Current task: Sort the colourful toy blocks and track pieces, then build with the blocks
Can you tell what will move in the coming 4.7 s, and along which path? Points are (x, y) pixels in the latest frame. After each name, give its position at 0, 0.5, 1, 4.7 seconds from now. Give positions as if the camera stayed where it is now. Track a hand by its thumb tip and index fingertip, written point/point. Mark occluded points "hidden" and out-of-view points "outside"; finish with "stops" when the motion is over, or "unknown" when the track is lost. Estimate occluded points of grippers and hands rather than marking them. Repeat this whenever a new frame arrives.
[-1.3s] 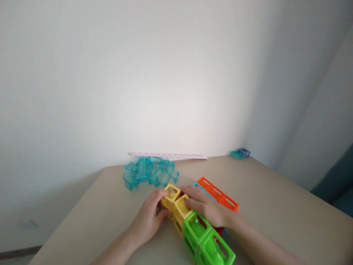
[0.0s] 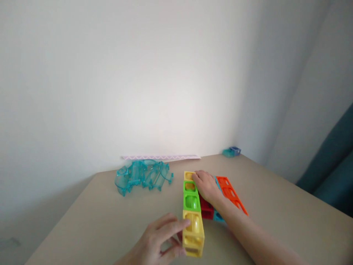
red, blue and orange block slab: (220, 202) (193, 208) (192, 212) (172, 215)
yellow and green block row: (191, 205) (201, 247) (198, 256) (215, 252)
yellow block stack: (193, 234) (238, 261) hidden (243, 257)
yellow and green block pair: (190, 183) (186, 225) (183, 242) (176, 256)
yellow and green block pair: (192, 211) (226, 256) (222, 261) (231, 251)
left hand: (181, 248)/(189, 224) (159, 204)/(163, 198) (166, 227)/(176, 217) (166, 251)/(186, 243)
right hand: (194, 174)/(193, 182) (187, 181)/(183, 188) (187, 183)/(193, 187) outside/(158, 250)

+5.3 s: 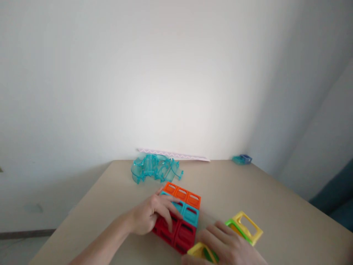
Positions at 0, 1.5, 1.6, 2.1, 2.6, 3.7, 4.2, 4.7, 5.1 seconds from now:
red, blue and orange block slab: (179, 215) (172, 205) stops
yellow and green block row: (229, 242) (191, 238) (192, 241) stops
yellow block stack: (247, 230) (212, 222) stops
yellow and green block pair: (204, 253) (173, 244) stops
yellow and green block pair: (243, 229) (206, 220) stops
left hand: (156, 218)/(175, 236) (160, 186)/(166, 189) (160, 185)/(166, 188) (155, 181)/(161, 183) (151, 182)/(155, 183) unknown
right hand: outside/(185, 254) (203, 176)/(204, 185) (203, 178)/(204, 188) (201, 180)/(204, 190) (199, 177)/(199, 185) stops

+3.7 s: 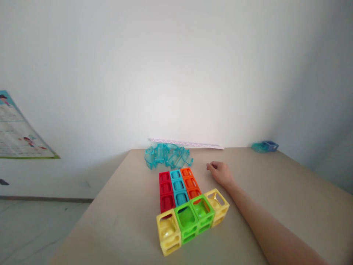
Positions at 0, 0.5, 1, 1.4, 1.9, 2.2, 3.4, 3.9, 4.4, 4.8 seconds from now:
red, blue and orange block slab: (179, 188) (179, 188) (179, 188) (179, 188) (179, 188) (177, 183) (169, 186) stops
yellow and green block row: (196, 225) (196, 225) (196, 225) (196, 225) (196, 225) (186, 221) (175, 226) (169, 220) stops
yellow block stack: (218, 207) (218, 207) (218, 207) (218, 207) (218, 207) (212, 211) (202, 215) (202, 219) stops
yellow and green block pair: (177, 222) (177, 222) (177, 222) (177, 222) (174, 218) (168, 216) hidden (153, 166) (169, 189) (174, 185)
yellow and green block pair: (210, 205) (210, 205) (210, 205) (210, 205) (210, 205) (203, 206) (195, 212) (185, 210) stops
right hand: (208, 164)/(208, 170) (208, 164)/(208, 171) (208, 165)/(208, 171) (208, 164)/(208, 171) (201, 167)/(198, 170) (195, 173)/(190, 171) (194, 227)/(181, 215) (194, 173)/(189, 169) (188, 184)/(183, 183) (190, 183)/(188, 186)

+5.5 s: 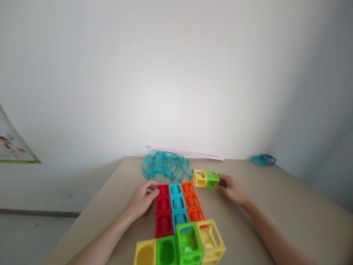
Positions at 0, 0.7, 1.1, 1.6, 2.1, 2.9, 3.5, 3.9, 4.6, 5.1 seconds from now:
red, blue and orange block slab: (178, 205) (178, 205) (178, 205) (178, 205) (178, 205) (178, 205) (178, 205) (178, 205) (158, 210) (163, 221)
yellow and green block row: (178, 252) (178, 252) (178, 252) (178, 252) (178, 252) (178, 252) (178, 252) (178, 252) (166, 241) (176, 241)
yellow and green block pair: (206, 179) (200, 186) (198, 185) (198, 185) (198, 185) (198, 185) (197, 183) (199, 189) stops
yellow and green block pair: (200, 240) (200, 240) (200, 240) (200, 240) (200, 240) (200, 240) (200, 240) (200, 240) (182, 226) (194, 227)
left hand: (160, 190)/(162, 187) (157, 185)/(160, 182) (157, 186)/(159, 183) (157, 186)/(161, 182) (158, 182)/(164, 182) (187, 185)/(187, 185) (185, 184)/(186, 184) (184, 185)/(187, 187) stops
right hand: (214, 187)/(217, 188) (212, 194)/(214, 195) (203, 196)/(196, 196) (196, 210)/(194, 208) unknown

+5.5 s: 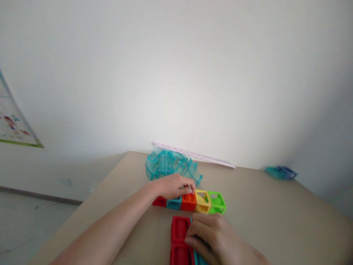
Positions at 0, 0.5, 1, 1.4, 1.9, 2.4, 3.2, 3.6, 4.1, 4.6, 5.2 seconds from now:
red, blue and orange block slab: (192, 245) (205, 233) stops
yellow and green block row: (189, 261) (204, 264) outside outside stops
yellow and green block pair: (220, 258) (239, 264) outside outside outside (223, 208) (172, 194) (187, 210) (186, 210) (165, 189) (167, 212)
left hand: (192, 192)/(194, 195) (190, 191)/(193, 196) outside outside outside/(264, 263) (225, 173)/(222, 184) (169, 180)/(172, 178) (187, 208)/(183, 189) (186, 214)/(179, 194) (165, 191)/(158, 179) (166, 221)/(154, 213)
right hand: (188, 238)/(191, 245) (198, 215)/(199, 220) (204, 211)/(208, 218) (201, 208)/(203, 214) (202, 208)/(203, 216) (203, 209)/(205, 214) (203, 217)/(196, 208) (204, 224)/(196, 216) (209, 220)/(198, 216) (207, 209)/(198, 191) (208, 208)/(198, 193)

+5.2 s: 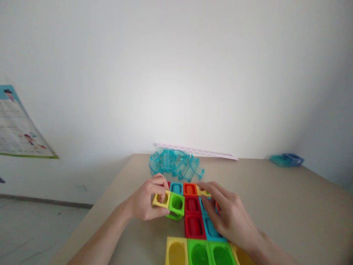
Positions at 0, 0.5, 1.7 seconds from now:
left hand: (169, 212)/(158, 205) (167, 216)/(160, 212) (195, 264)/(214, 236)

